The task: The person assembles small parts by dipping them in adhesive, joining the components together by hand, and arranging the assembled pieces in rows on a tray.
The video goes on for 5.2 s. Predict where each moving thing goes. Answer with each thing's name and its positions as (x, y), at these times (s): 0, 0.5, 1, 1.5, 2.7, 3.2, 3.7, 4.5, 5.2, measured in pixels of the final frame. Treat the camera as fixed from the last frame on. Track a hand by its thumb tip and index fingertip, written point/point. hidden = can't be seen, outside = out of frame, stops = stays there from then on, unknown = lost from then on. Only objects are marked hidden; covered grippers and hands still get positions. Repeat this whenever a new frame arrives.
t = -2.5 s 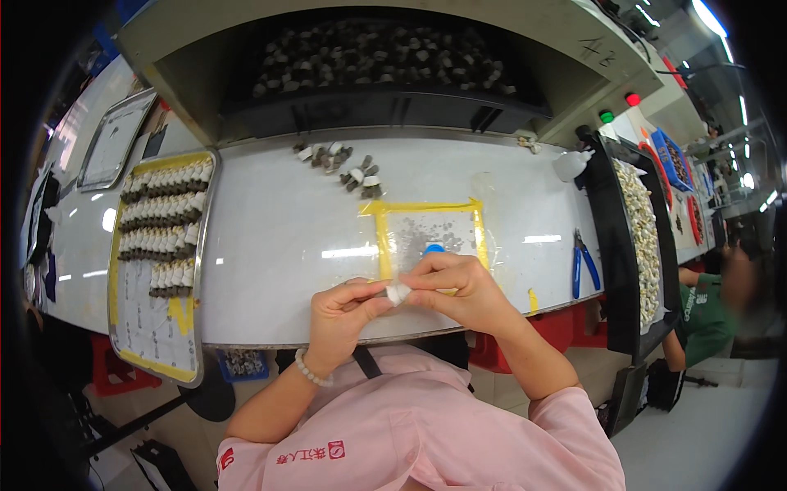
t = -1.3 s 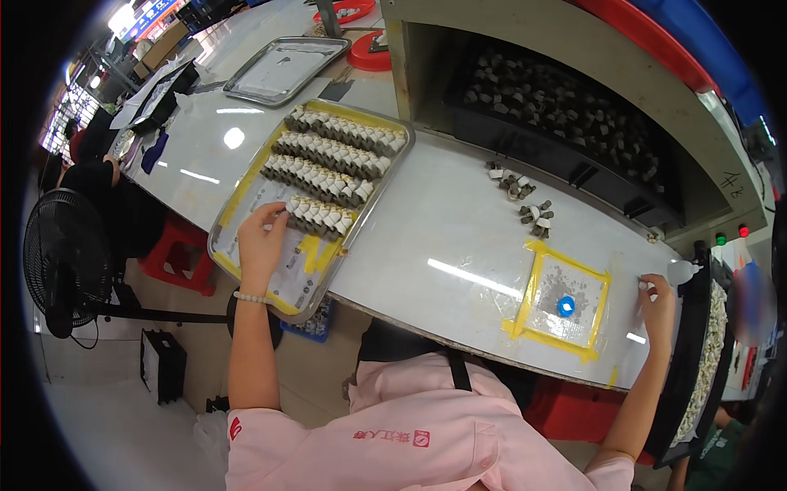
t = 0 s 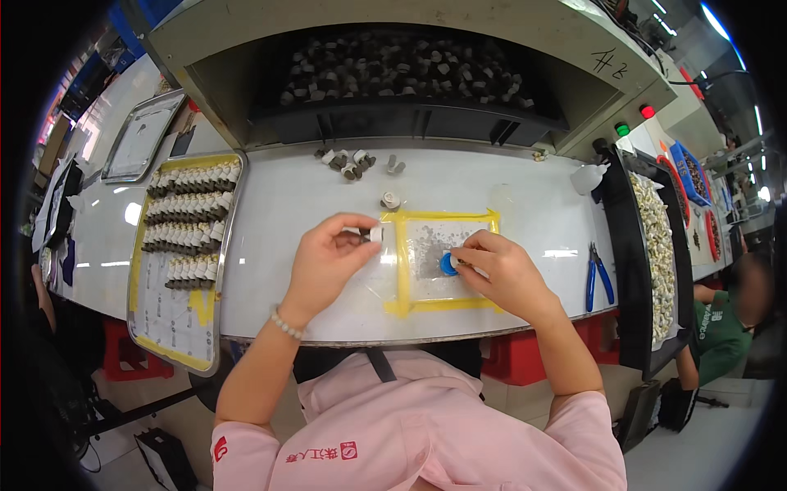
white and gray figurine lower body: (373, 233) (386, 284) (399, 292) (402, 299) (257, 273) (162, 279) stops
white and gold figurine top: (455, 260) (451, 261) (431, 281) (411, 296) (272, 260) (167, 270) stops
handful of white and gold figurine tops: hidden hidden hidden hidden hidden hidden hidden (633, 220) (535, 204)
left hand: (369, 248)/(371, 227) (372, 288)/(386, 269) (380, 287)/(394, 281) (388, 293)/(398, 288) (252, 287)/(242, 272) (162, 286)/(154, 281) (171, 283)/(160, 272) (354, 251)/(346, 223) (312, 228)/(303, 195)
right hand: (465, 267)/(459, 254) (461, 270)/(454, 258) (436, 292)/(429, 269) (419, 304)/(409, 282) (643, 234)/(662, 227) (647, 233)/(658, 225) (651, 237)/(662, 232) (634, 203)/(639, 192) (526, 217)/(532, 189)

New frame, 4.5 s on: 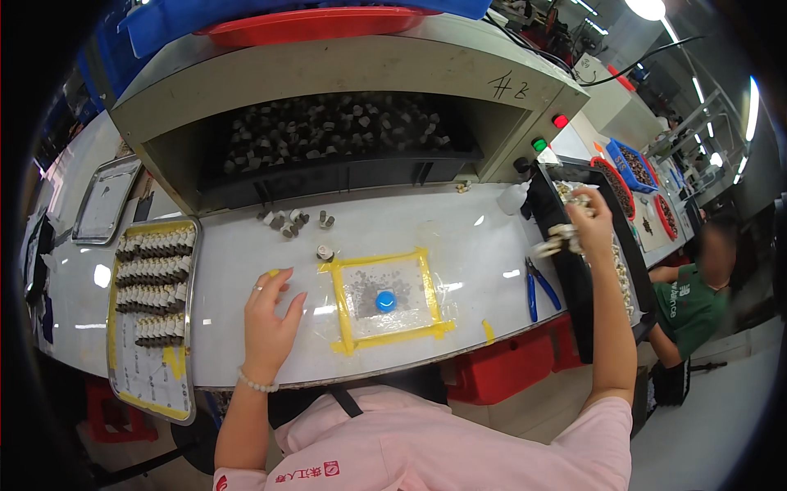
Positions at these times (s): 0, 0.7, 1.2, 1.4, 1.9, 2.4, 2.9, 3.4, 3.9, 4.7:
translucent white glue bottle: (513, 199) (513, 199) (513, 199) (513, 199) (514, 194) (519, 202) (518, 240) (516, 270) (486, 294) (433, 305)
handful of white and gold figurine tops: (566, 227) (465, 232) (465, 232) (467, 229) (473, 235) stops
white and gold figurine top: hidden (206, 242) (197, 232) (194, 229) hidden hidden hidden hidden hidden hidden
white and gold figurine top: hidden (262, 256) (262, 256) (262, 256) (262, 256) (262, 256) (268, 262) (412, 233) hidden hidden
left hand: (300, 299)/(290, 274) (262, 281)/(251, 253) (214, 259)/(208, 235) (210, 248)/(210, 235) (221, 256)/(222, 242) (258, 249)/(239, 240) (275, 260)/(258, 258) (418, 239)/(398, 233) (395, 277)/(392, 242) (269, 303)/(266, 299)
right hand: (565, 210)/(568, 199) (458, 246)/(460, 219) (451, 263)/(444, 249) (474, 247)/(470, 231) (506, 202)/(521, 188) (513, 201)/(515, 196) (512, 241)/(512, 227) (506, 274)/(503, 254) (474, 303)/(468, 284) (427, 321)/(435, 296)

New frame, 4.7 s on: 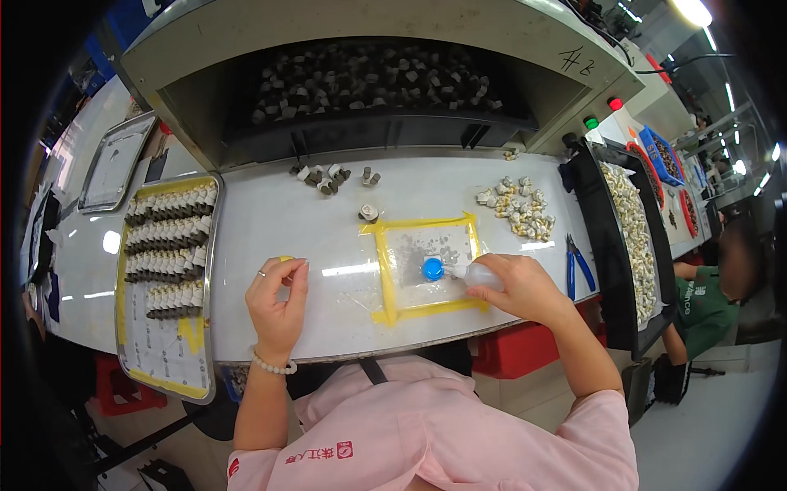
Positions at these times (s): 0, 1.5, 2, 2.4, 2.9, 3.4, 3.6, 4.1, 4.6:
translucent white glue bottle: (481, 277) (542, 221) (565, 176) stops
white and gray figurine lower body: (368, 214) (368, 214) (368, 214) (362, 206) (354, 272) (371, 292) (367, 294) (345, 295) (347, 307)
white and gold figurine top: hidden hidden hidden (544, 220) (497, 256) (488, 266) (489, 266) (478, 270) (438, 268)
left hand: (304, 269)/(301, 264) (311, 269)/(309, 267) (351, 238)/(345, 211) (363, 215)/(361, 197) (347, 270)/(347, 260) (375, 300)/(375, 278) (375, 304)/(369, 282) (345, 303)/(343, 277) (347, 321)/(343, 294)
right hand: (471, 293)/(480, 267) (534, 224)/(537, 207) (555, 173)/(565, 169) (549, 221)/(552, 217) (505, 262)/(506, 255) (494, 276)/(491, 262) (493, 275)/(491, 261) (484, 275)/(483, 259) (447, 276)/(441, 264)

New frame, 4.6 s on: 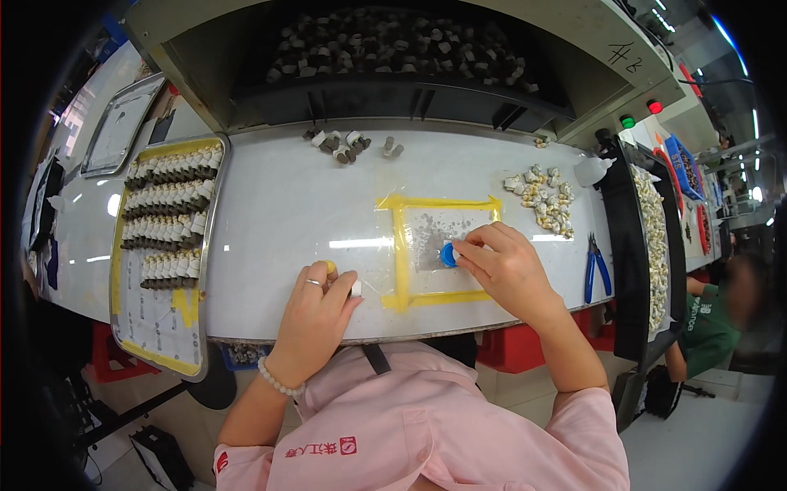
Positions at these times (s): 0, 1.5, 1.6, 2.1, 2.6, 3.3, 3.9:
white and gray figurine lower body: (354, 287) (424, 287) (423, 289) (423, 296) (423, 297) (282, 277) (141, 275)
white and gold figurine top: (456, 253) (465, 257) (462, 267) (437, 293) (434, 295) (298, 262) (143, 261)
white and gold figurine top: hidden hidden hidden hidden hidden (533, 187) (541, 219)
left hand: (353, 303)/(351, 273) (408, 296)/(414, 274) (406, 296)/(413, 275) (408, 300)/(418, 283) (408, 302)/(416, 287) (277, 299)/(261, 276) (141, 279)/(138, 272)
right hand: (465, 263)/(461, 250) (470, 267)/(468, 248) (465, 277)/(461, 255) (442, 302)/(435, 281) (438, 305)/(432, 283) (531, 192)/(531, 179) (537, 228)/(536, 213)

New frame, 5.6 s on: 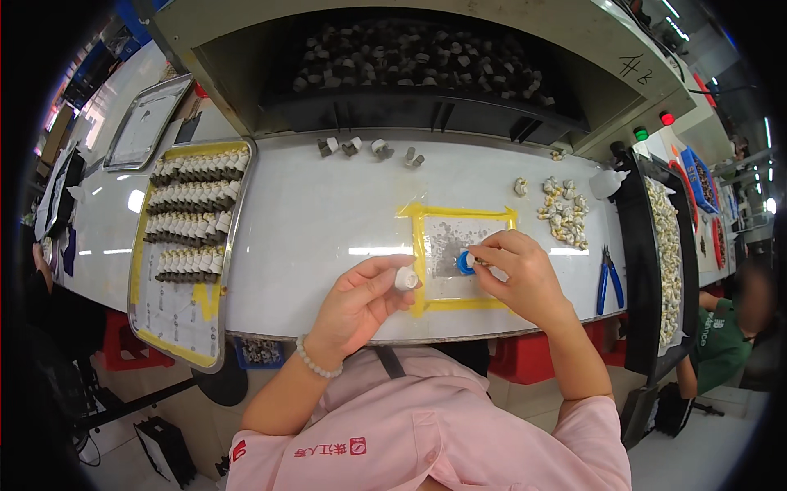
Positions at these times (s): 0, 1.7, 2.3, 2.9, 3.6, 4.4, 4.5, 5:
white and gray figurine lower body: (406, 279) (151, 261) (153, 269) stops
white and gold figurine top: (471, 259) (155, 248) (155, 257) stops
white and gray figurine lower body: (352, 146) (352, 146) (352, 146) (355, 145) (400, 274) (434, 287) (433, 288) (434, 293)
white and gold figurine top: (520, 187) (524, 186) (522, 239) (517, 254) (474, 259) (469, 263) (462, 275) (444, 289)
left hand: (388, 276)/(408, 261) (160, 274)/(152, 265) (150, 267)/(143, 258) (356, 157)/(350, 138) (399, 286)/(404, 263) (416, 293)/(424, 276) (417, 294)/(425, 277) (419, 299)/(427, 284)
right hand: (485, 269)/(476, 256) (535, 198)/(523, 184) (524, 251)/(524, 228) (519, 268)/(519, 251) (483, 268)/(476, 252) (478, 276)/(470, 256) (470, 287)/(461, 264) (451, 301)/(440, 279)

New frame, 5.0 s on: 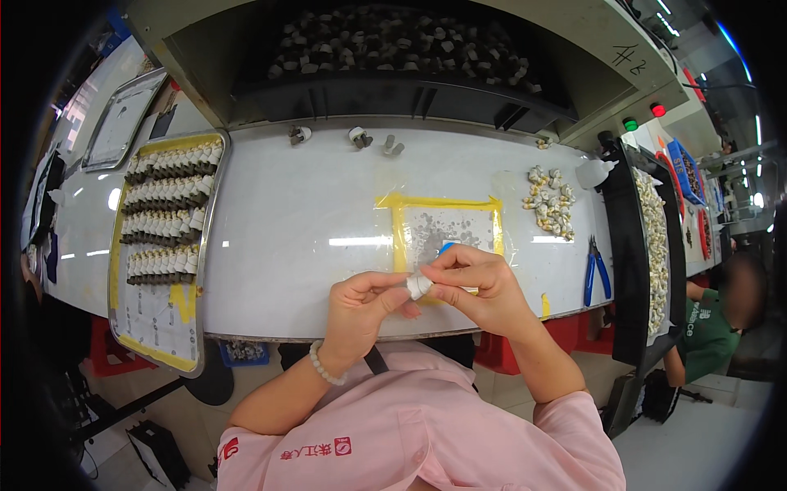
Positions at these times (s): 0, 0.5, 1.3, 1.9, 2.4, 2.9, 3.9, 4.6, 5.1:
white and gray figurine lower body: (414, 287) (271, 270) (130, 272) (125, 272) (125, 272) (125, 272) (125, 272) (125, 272) hidden
white and gold figurine top: (424, 284) (287, 253) (131, 259) (126, 260) (126, 260) (126, 260) (126, 260) (126, 260) hidden
white and gray figurine lower body: (300, 135) (300, 135) (300, 135) (323, 195) (350, 260) (392, 282) (415, 282) (361, 279) (110, 282)
white and gold figurine top: hidden (521, 197) (510, 206) (493, 230) (479, 240) (450, 251) (431, 278) (378, 273) (112, 269)
left hand: (399, 294)/(407, 278) (266, 284)/(258, 262) (125, 273)/(125, 270) (306, 153)/(306, 127) (341, 278)/(347, 246) (381, 292)/(392, 270) (397, 288)/(406, 270) (354, 292)/(354, 270) (112, 289)/(105, 282)
right hand: (432, 295)/(419, 272) (529, 211)/(534, 199) (521, 223)/(514, 204) (501, 239)/(501, 225) (485, 251)/(483, 235) (462, 262)/(452, 248) (440, 289)/(429, 263) (500, 254)/(504, 232) (528, 229)/(522, 212)

